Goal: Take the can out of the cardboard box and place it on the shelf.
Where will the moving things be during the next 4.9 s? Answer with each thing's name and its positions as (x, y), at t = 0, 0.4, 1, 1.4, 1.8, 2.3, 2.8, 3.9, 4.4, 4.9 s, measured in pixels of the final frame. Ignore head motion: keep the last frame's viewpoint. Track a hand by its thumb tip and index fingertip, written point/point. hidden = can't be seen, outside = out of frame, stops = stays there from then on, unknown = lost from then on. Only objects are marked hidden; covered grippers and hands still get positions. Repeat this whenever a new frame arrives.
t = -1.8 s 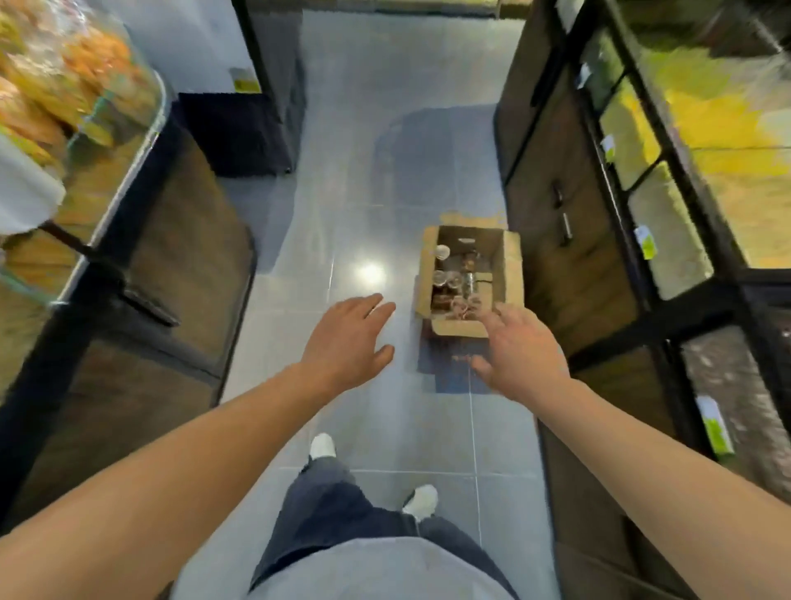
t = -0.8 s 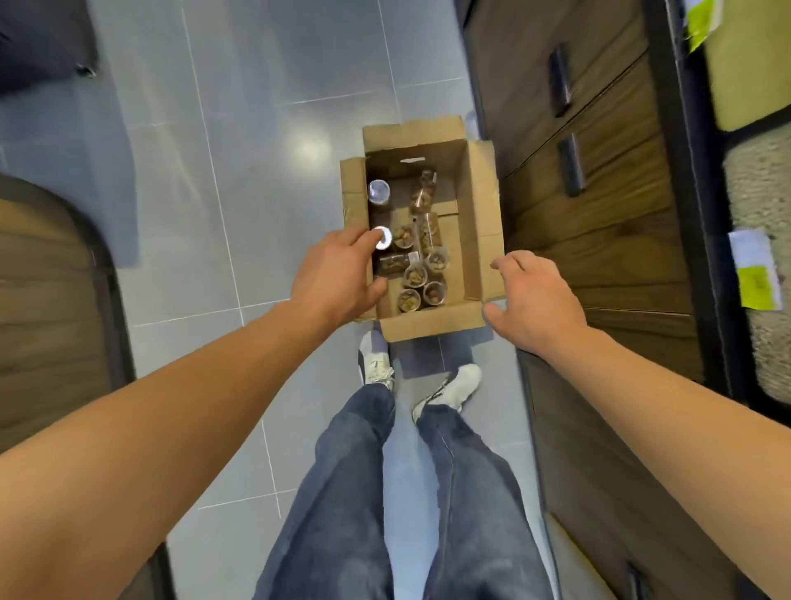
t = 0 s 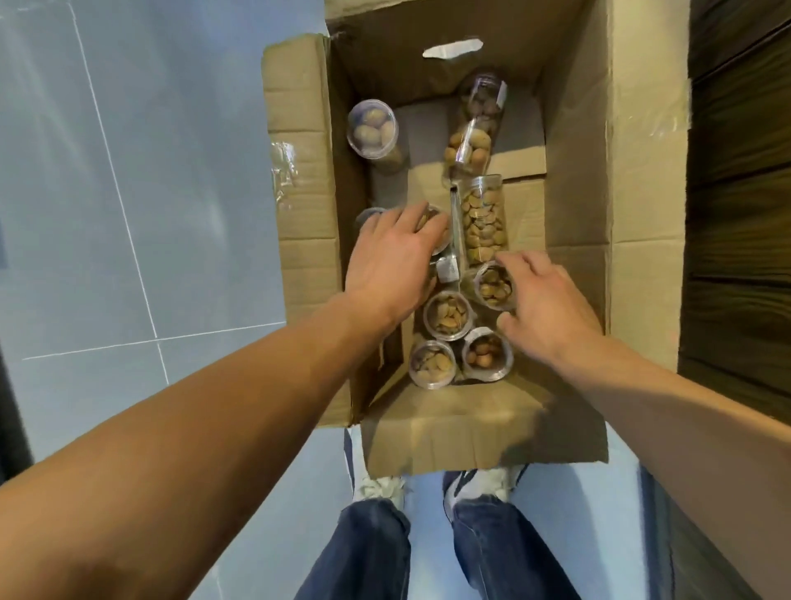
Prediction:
left hand: (428, 271)/(444, 210) (432, 254)/(449, 203) unknown

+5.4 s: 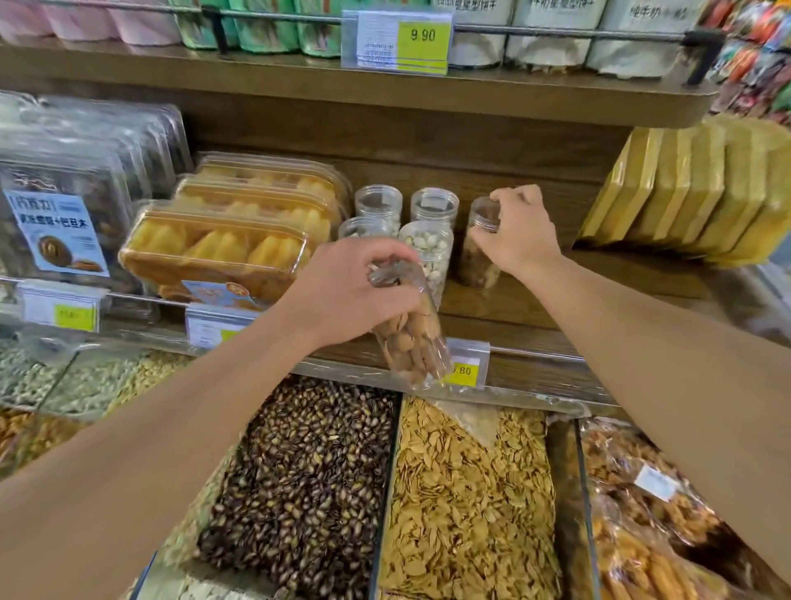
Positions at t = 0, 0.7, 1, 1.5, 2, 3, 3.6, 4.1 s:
clear jar of round tan nuts: (409, 328) (556, 262) (571, 262) (556, 261) (548, 249) (548, 249) hidden hidden
clear jar of brown nuts: (482, 242) (480, 222) (480, 222) (480, 222) (480, 222) (480, 222) hidden hidden
left hand: (418, 289)/(427, 255) (593, 248)/(586, 202) (611, 247)/(604, 205) (560, 248)/(580, 215) (548, 353)/(560, 293) unknown
right hand: (472, 226)/(493, 193) (587, 379)/(609, 314) (602, 375)/(622, 317) (577, 354)/(591, 309) (600, 406)/(624, 342) unknown

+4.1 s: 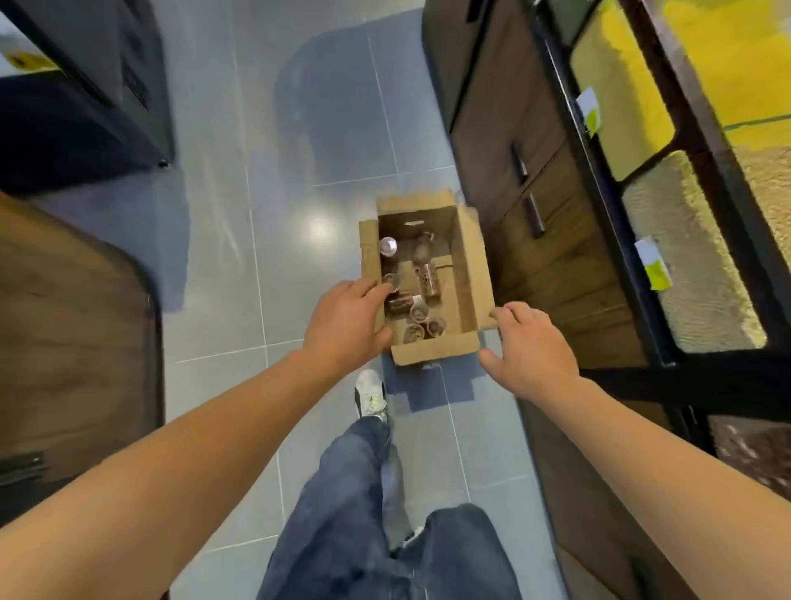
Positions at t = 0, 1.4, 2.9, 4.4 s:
clear jar of almonds: (391, 282) hidden (319, 286) hidden
clear jar of almonds: (419, 312) (415, 309) (393, 236) hidden
left hand: (393, 322)/(389, 279) (398, 288)/(402, 274) (315, 307)/(291, 263) unknown
right hand: (476, 345)/(492, 310) (411, 316)/(417, 299) (398, 248)/(385, 197) unknown

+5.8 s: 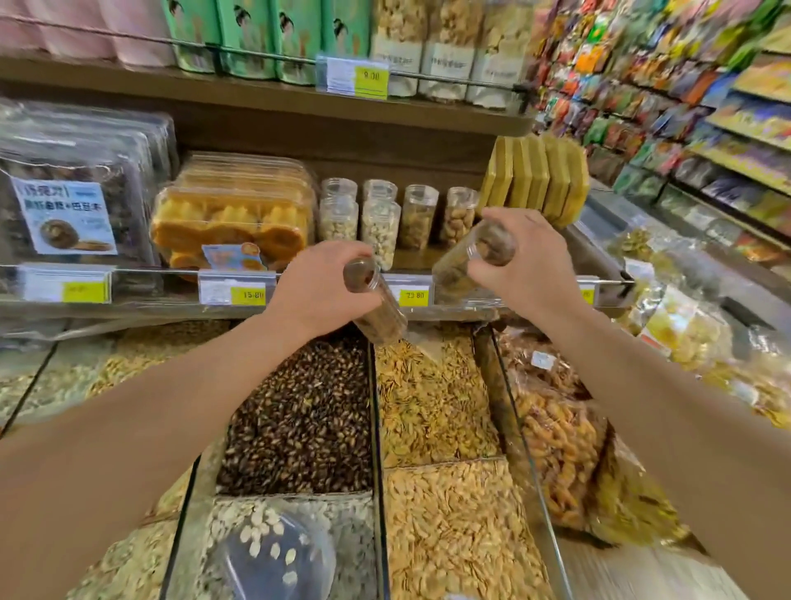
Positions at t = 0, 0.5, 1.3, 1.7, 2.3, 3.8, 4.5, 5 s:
clear jar of almonds: (376, 301) (431, 212) (488, 191) (513, 212) (507, 228) (479, 386) hidden hidden
clear jar of almonds: (471, 261) (436, 234) (429, 240) (426, 244) (426, 244) (426, 244) hidden hidden
left hand: (378, 294)/(372, 256) (396, 236)/(391, 200) (447, 206)/(442, 175) (488, 220)/(486, 194) (471, 235)/(475, 215) outside unknown
right hand: (474, 257)/(480, 210) (432, 224)/(435, 196) (469, 266)/(479, 237) (488, 298)/(491, 270) (485, 303)/(491, 275) outside unknown

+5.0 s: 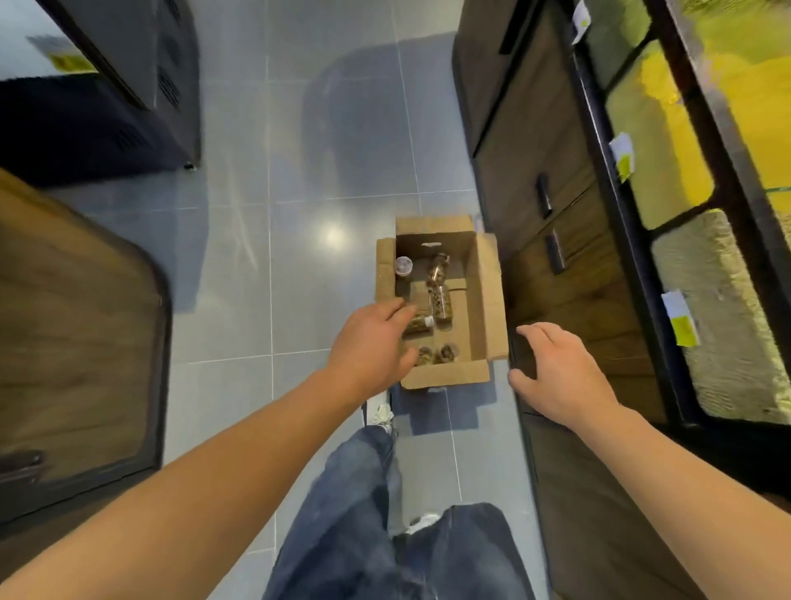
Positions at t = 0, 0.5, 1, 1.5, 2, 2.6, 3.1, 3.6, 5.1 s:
clear jar of pale almonds: (424, 356) (424, 356) (424, 356) (428, 352) (426, 347) (414, 294) (233, 360) outside hidden
clear jar of dark hazelnuts: (446, 353) (446, 353) (446, 353) (443, 349) (452, 339) (463, 288) (310, 284) outside hidden
left hand: (418, 344)/(413, 300) (420, 326)/(416, 301) (427, 350)/(422, 332) (435, 356)/(425, 339) (431, 353)/(421, 339) (414, 303)/(405, 277) (245, 375)/(192, 339) outside unknown
right hand: (505, 364)/(517, 323) (465, 339)/(469, 315) (452, 347)/(457, 330) (437, 356)/(443, 341) (452, 348)/(455, 332) (466, 301)/(466, 272) (325, 296)/(280, 242) outside unknown

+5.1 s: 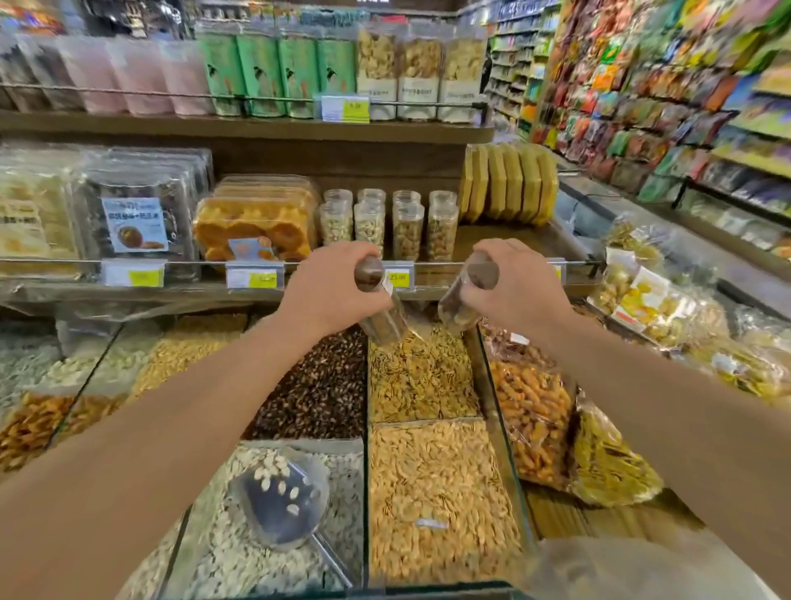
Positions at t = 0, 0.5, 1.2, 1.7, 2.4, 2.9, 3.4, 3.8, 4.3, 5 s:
clear jar of pale almonds: (381, 302) (422, 235) (429, 222) (439, 219) (472, 240) (477, 236) (472, 232) (472, 232) hidden hidden
clear jar of dark hazelnuts: (467, 293) (491, 209) (470, 214) (474, 201) (474, 201) (474, 201) (474, 201) (474, 201) hidden hidden
left hand: (388, 295)/(382, 254) (426, 221)/(425, 197) (435, 210)/(433, 188) (444, 205)/(440, 188) (495, 224)/(486, 214) (491, 227)/(481, 210) (452, 309)/(456, 274) (433, 468)/(450, 418) outside unknown
right hand: (464, 282)/(473, 248) (490, 206)/(500, 184) (464, 205)/(473, 190) (477, 223)/(496, 193) (500, 270)/(506, 248) (499, 268)/(507, 247) (491, 318)/(502, 287) (458, 500)/(489, 444) outside unknown

